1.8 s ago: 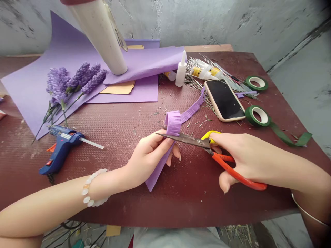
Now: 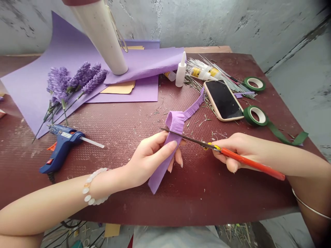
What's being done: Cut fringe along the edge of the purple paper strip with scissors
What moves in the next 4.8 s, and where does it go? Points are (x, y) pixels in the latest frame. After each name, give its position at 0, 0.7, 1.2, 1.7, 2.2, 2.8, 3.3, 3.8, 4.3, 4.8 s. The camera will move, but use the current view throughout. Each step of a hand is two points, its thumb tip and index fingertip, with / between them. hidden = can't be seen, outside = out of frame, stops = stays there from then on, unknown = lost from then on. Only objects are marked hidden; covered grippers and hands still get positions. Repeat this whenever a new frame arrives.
scissors with red and yellow handles: (217, 149) (209, 140) (207, 142) (208, 143) (208, 144) (212, 146) (219, 147) (219, 147) (213, 145) (210, 142)
left hand: (185, 140)/(178, 151) (182, 131)/(174, 144) (182, 134)/(176, 143) (183, 136)/(177, 144) (182, 135)/(175, 146) (182, 137)/(176, 150) (184, 135)/(177, 148) (184, 134)/(178, 146) (183, 135)/(176, 146) (182, 132)/(175, 142)
right hand: (212, 162)/(233, 164) (204, 176)/(212, 146) (200, 175)/(217, 151) (201, 170)/(220, 151) (201, 158)/(221, 153) (208, 160)/(219, 156) (215, 166)/(229, 162) (217, 167)/(228, 165) (217, 179)/(217, 157) (207, 177)/(220, 151)

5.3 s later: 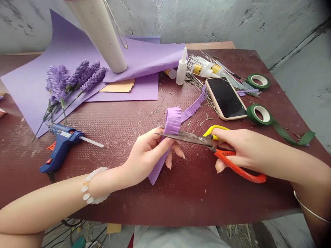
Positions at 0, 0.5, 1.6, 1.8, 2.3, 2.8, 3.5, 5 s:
scissors with red and yellow handles: (212, 143) (209, 142) (220, 147) (220, 147) (220, 148) (221, 147) (213, 140) (209, 138)
fringed purple paper strip: (173, 121) (172, 120) (174, 122) (175, 121) (175, 121) (175, 120) (168, 116) (184, 128)
left hand: (183, 134)/(175, 143) (184, 132)/(174, 143) (174, 129)/(179, 146) (175, 129)/(180, 144) (176, 128)/(177, 148) (172, 128)/(178, 146) (175, 126)/(168, 140) (195, 148)/(186, 147)
right hand: (205, 164)/(215, 154) (200, 157)/(224, 150) (217, 165)/(234, 158) (218, 166)/(234, 158) (216, 167)/(235, 157) (220, 166)/(235, 158) (211, 172)/(227, 150) (207, 140)/(205, 140)

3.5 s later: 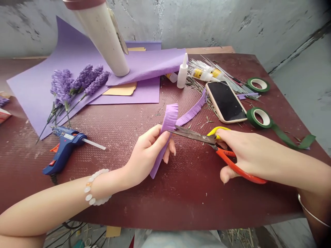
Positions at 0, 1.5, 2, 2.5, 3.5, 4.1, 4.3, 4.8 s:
scissors with red and yellow handles: (214, 143) (210, 141) (212, 189) (214, 211) (216, 239) outside outside outside
fringed purple paper strip: (170, 119) (185, 132) (181, 151) (189, 164) (216, 234) outside outside (220, 235)
left hand: (176, 129)/(170, 143) (196, 152)/(187, 150) unknown
right hand: (212, 175)/(228, 153) (207, 143)/(206, 143) (210, 197)/(214, 201) (205, 230)/(217, 233) outside outside outside outside

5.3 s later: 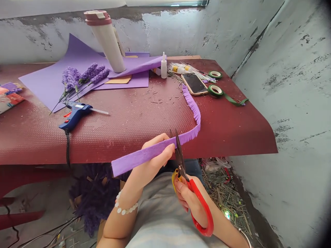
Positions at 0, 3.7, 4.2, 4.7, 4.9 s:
left hand: (176, 143)/(167, 158) (176, 146)/(171, 158) (168, 143)/(164, 155) (170, 145)/(162, 159) (170, 144)/(164, 156)
right hand: (167, 178)/(177, 190) (187, 192)/(178, 182) (158, 187)/(177, 175) (176, 199)/(171, 184) (184, 199)/(171, 188)

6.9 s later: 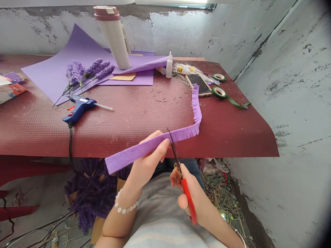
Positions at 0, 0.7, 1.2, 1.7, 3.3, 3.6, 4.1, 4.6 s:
fringed purple paper strip: (176, 136) (178, 136) (181, 137) (182, 137) hidden (183, 136) (182, 135) (180, 136)
right hand: (169, 183)/(175, 182) (175, 196)/(174, 182) (179, 199)/(173, 181) (179, 186)/(175, 185) (177, 176)/(176, 185) (177, 177)/(178, 185) (180, 183)/(178, 186) (176, 180)/(177, 186)

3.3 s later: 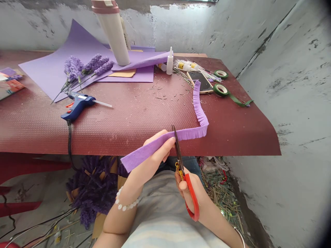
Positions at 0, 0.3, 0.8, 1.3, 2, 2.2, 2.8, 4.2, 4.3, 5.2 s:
right hand: (177, 174)/(176, 183) (178, 176)/(177, 183) (180, 181)/(178, 184) (176, 179)/(177, 184) (180, 193)/(171, 179) (163, 185)/(174, 178) (168, 190)/(168, 177) (174, 177)/(175, 186) (176, 176)/(175, 186) (176, 177)/(178, 185)

